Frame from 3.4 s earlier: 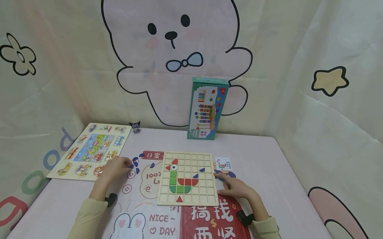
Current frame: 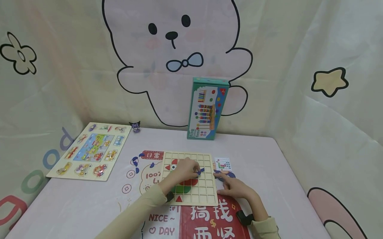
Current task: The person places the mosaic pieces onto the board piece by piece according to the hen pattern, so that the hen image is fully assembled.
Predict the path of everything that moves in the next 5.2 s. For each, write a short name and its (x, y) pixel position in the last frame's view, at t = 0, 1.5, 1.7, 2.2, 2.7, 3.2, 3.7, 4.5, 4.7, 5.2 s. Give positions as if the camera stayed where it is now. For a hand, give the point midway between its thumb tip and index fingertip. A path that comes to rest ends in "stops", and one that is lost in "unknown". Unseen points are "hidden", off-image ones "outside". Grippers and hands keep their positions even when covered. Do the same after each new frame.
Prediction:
left hand: (202, 175) (206, 178) (206, 177) (199, 174) (185, 169) (166, 165) (150, 164) (139, 159) (135, 159) (132, 159)

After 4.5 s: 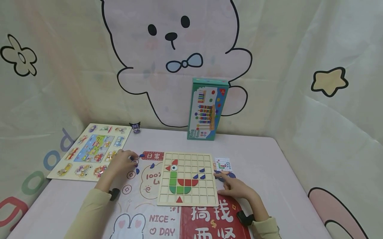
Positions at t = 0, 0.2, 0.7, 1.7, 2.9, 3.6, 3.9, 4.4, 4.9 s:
blue half-round mosaic piece: (132, 158) (131, 158) (129, 159) (146, 162) (180, 173) (196, 177) (200, 180) (204, 182) (204, 184)
left hand: (139, 160) (135, 160) (132, 160) (149, 164) (184, 175) (198, 179) (204, 182) (208, 184) (207, 186)

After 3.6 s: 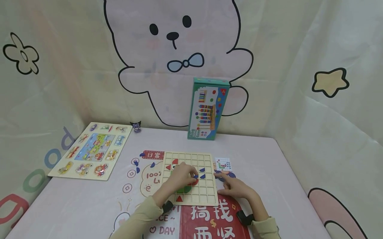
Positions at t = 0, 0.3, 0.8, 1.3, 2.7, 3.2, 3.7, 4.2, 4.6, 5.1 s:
blue half-round mosaic piece: (196, 177) (200, 180) (204, 182) stops
left hand: (199, 179) (204, 182) (208, 184) (207, 185) (173, 171) (159, 166) (153, 162) (149, 158) (144, 156) (139, 157)

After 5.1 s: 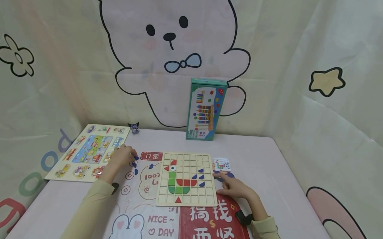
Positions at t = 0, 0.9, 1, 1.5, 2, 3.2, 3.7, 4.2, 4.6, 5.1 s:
blue half-round mosaic piece: (137, 158) (148, 158) (151, 159) (164, 162) (177, 165) (199, 167) (205, 167) (207, 169) stops
left hand: (137, 158) (150, 160) (153, 160) (166, 163) (179, 167) (201, 168) (208, 169) stops

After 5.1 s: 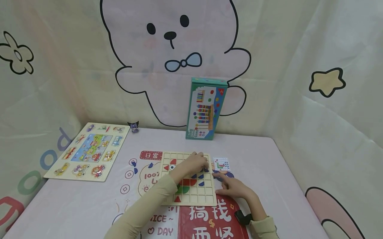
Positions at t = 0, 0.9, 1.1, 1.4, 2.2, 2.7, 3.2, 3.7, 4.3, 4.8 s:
left hand: (209, 169) (201, 169) (196, 169) (185, 168) (158, 162) (140, 161) (134, 166) (137, 165) stops

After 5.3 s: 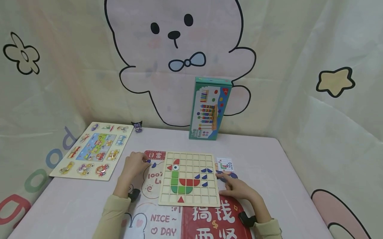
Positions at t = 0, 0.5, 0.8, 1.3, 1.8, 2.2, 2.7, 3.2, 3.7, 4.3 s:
blue half-round mosaic piece: (148, 161) (161, 164) (168, 167) (181, 174) (192, 175) (200, 175) (209, 175) stops
left hand: (150, 163) (165, 167) (172, 170) (184, 175) (195, 177) (204, 179) (213, 177) (215, 178) (214, 177) (210, 176)

